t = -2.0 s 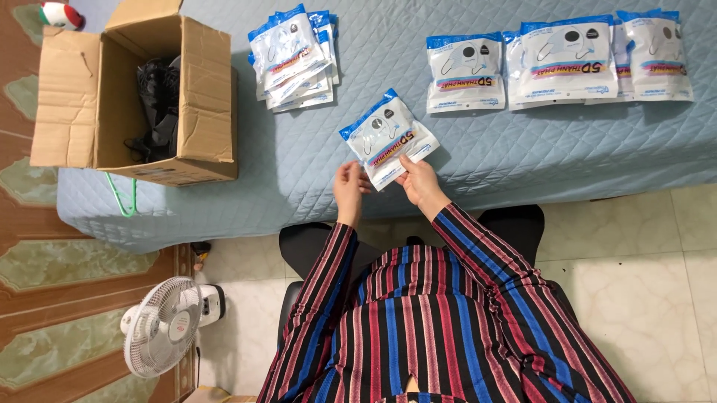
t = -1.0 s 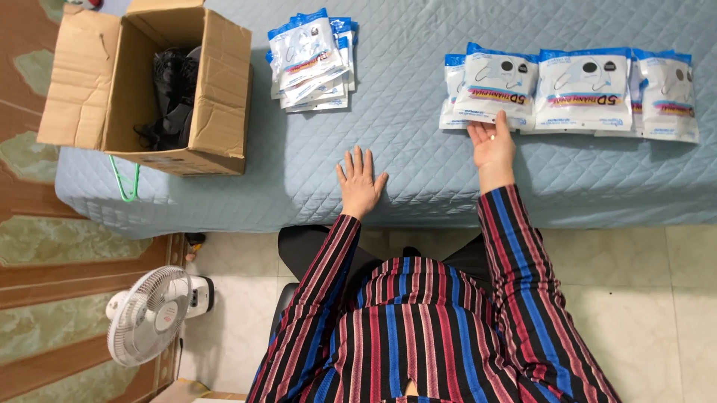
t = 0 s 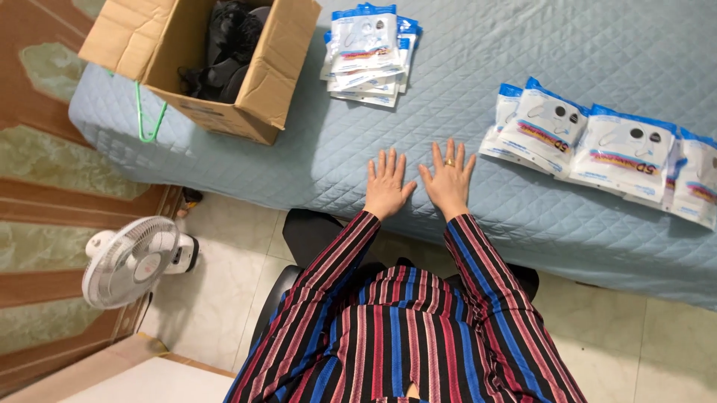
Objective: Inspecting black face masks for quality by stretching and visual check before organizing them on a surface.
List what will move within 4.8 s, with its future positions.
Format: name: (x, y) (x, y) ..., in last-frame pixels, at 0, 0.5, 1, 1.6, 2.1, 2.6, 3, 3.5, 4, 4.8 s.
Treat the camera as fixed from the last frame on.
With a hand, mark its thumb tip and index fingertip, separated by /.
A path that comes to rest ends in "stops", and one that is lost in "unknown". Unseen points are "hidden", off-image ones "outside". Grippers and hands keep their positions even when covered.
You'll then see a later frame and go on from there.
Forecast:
stack of black face masks: hidden hidden hidden hidden hidden hidden (224, 88) (199, 25) (308, 120) (414, 202)
left hand: (417, 183)/(404, 156) (373, 186)/(376, 172) (196, 40)/(197, 32) (212, 69)/(202, 66) (232, 56)/(217, 57) (250, 96)/(235, 87) (248, 88)/(233, 68) (198, 35)/(186, 33) (300, 121)/(290, 106) (406, 196)/(408, 185)
right hand: (419, 166)/(434, 143) (417, 169)/(433, 146) (419, 164)/(431, 143) (420, 165)/(429, 145) (421, 163)/(430, 143) (422, 163)/(431, 144) (422, 165)/(432, 145) (422, 164)/(431, 145) (423, 166)/(433, 149) (423, 197)/(419, 185)

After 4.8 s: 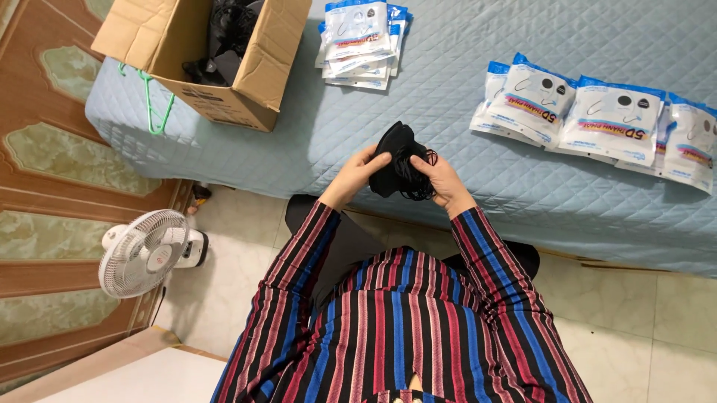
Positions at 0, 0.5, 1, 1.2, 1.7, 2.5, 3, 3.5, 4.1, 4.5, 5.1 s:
stack of black face masks: (401, 163) (399, 167) (394, 165) (392, 167) (377, 153) (417, 177) (436, 148) (434, 154) (425, 163) (422, 156) (425, 142)
left hand: (392, 155)/(395, 148) (392, 174)/(388, 152) (390, 169)/(387, 149) (387, 169)/(384, 148) (375, 159)/(366, 137) (408, 193)/(426, 184) (398, 189)/(407, 164) (411, 162)/(399, 143) (362, 153)/(366, 135) (197, 63)/(196, 51) (253, 80)/(232, 66)
right hand: (409, 158)/(407, 149) (418, 153)/(416, 142) (405, 179)/(403, 172) (409, 180)/(407, 177) (429, 165)/(422, 164) (423, 172)/(413, 164) (455, 146)/(458, 136) (445, 152)/(448, 139) (432, 161)/(443, 160) (428, 152)/(435, 148) (430, 137)/(438, 135)

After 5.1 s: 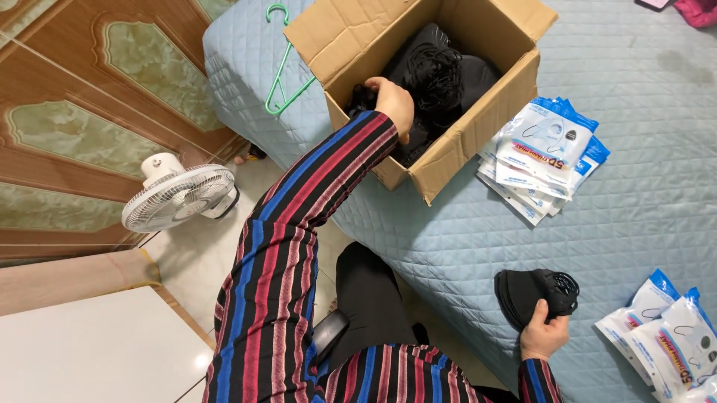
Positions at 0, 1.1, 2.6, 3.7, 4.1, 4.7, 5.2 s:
stack of black face masks: (534, 297) (535, 297) (535, 299) (547, 295) (533, 335) (525, 365) (518, 362)
open cardboard box: (423, 90) (418, 99) (451, 166) (447, 182) stops
left hand: (408, 142)/(393, 108) (426, 196)/(407, 175) (437, 262)/(439, 259) (468, 293)/(475, 268) (515, 369)/(518, 334) (528, 400)/(512, 347) (511, 384)/(502, 341)
right hand: (545, 300)/(552, 300) (546, 302)/(555, 300) (546, 304)/(555, 302) (563, 300)/(571, 290) (553, 337)/(561, 321) (529, 354)/(539, 334) (526, 355)/(533, 337)

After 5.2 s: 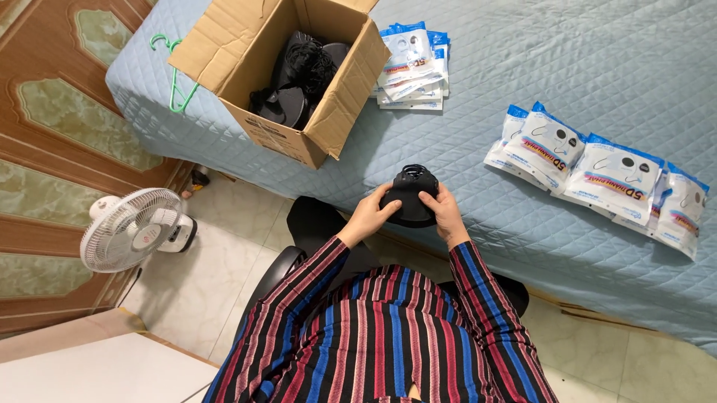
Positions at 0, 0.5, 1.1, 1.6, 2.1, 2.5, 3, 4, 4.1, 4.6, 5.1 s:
stack of black face masks: (411, 196) (412, 197) (414, 208) (414, 206) (417, 204) (422, 206) (422, 204) (427, 201) (428, 202) (437, 198) (473, 184)
single black face mask: hidden hidden hidden hidden hidden hidden hidden hidden hidden (433, 193) (430, 139)
left hand: (401, 203)/(393, 185) (403, 205)/(398, 192) (400, 209)/(398, 198) (403, 207)/(394, 188) (404, 201)/(394, 180) (409, 208)/(396, 183) (409, 208)/(403, 185) (410, 205)/(403, 182) (413, 205)/(405, 183) (414, 187)/(410, 185) (405, 141)/(406, 129)
right hand: (418, 191)/(420, 177) (421, 190)/(421, 180) (423, 199)/(415, 198) (420, 204)/(414, 196) (421, 203)/(416, 195) (427, 204)/(423, 195) (424, 203)/(420, 197) (431, 199)/(429, 191) (433, 199)/(431, 191) (444, 192)/(441, 184) (480, 181)/(478, 175)

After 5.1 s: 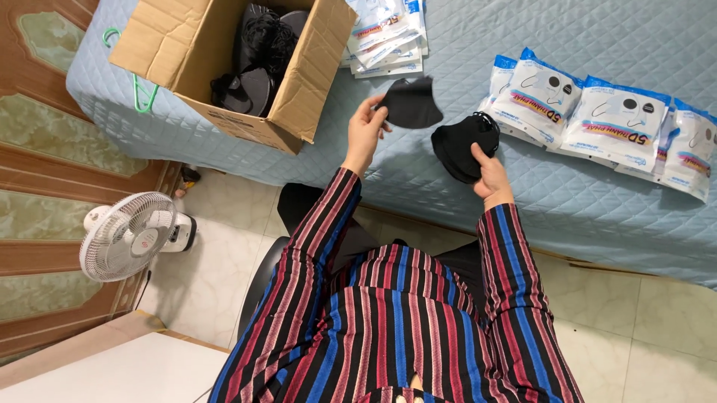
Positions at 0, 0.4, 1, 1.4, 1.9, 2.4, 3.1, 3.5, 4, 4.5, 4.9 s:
single black face mask: (410, 104) (396, 141) stops
open cardboard box: (249, 63) (249, 63) (249, 63) (249, 63) (249, 63) (249, 63) (249, 63) (249, 63) (249, 63) (244, 55) (231, 48)
left hand: (384, 110)/(384, 97) (378, 143)/(374, 130) (380, 141)/(371, 130) (380, 142)/(371, 129) (377, 141)/(369, 127) (377, 142)/(369, 126) (376, 142)/(367, 126) (375, 138)/(372, 126) (352, 121)/(332, 99) (336, 109)/(311, 101) (321, 98)/(301, 98)

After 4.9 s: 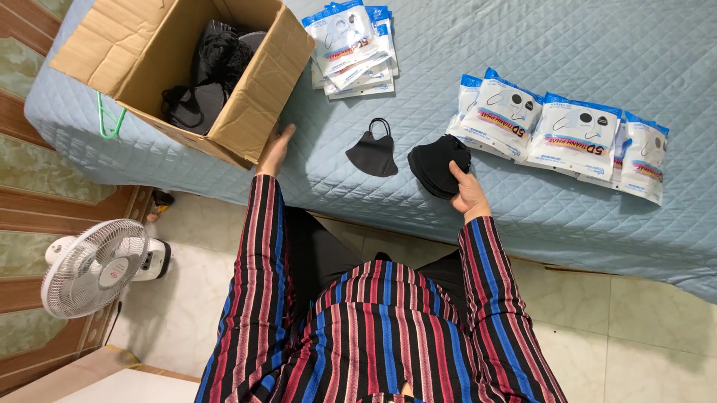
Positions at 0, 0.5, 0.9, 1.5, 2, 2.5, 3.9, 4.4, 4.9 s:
left hand: (294, 119)/(274, 120) (297, 135)/(277, 123) (298, 137)/(276, 123) (299, 138)/(277, 123) (299, 139)/(277, 124) (299, 141)/(277, 124) (300, 143)/(278, 124) (308, 150)/(293, 129) (311, 153)/(301, 134)

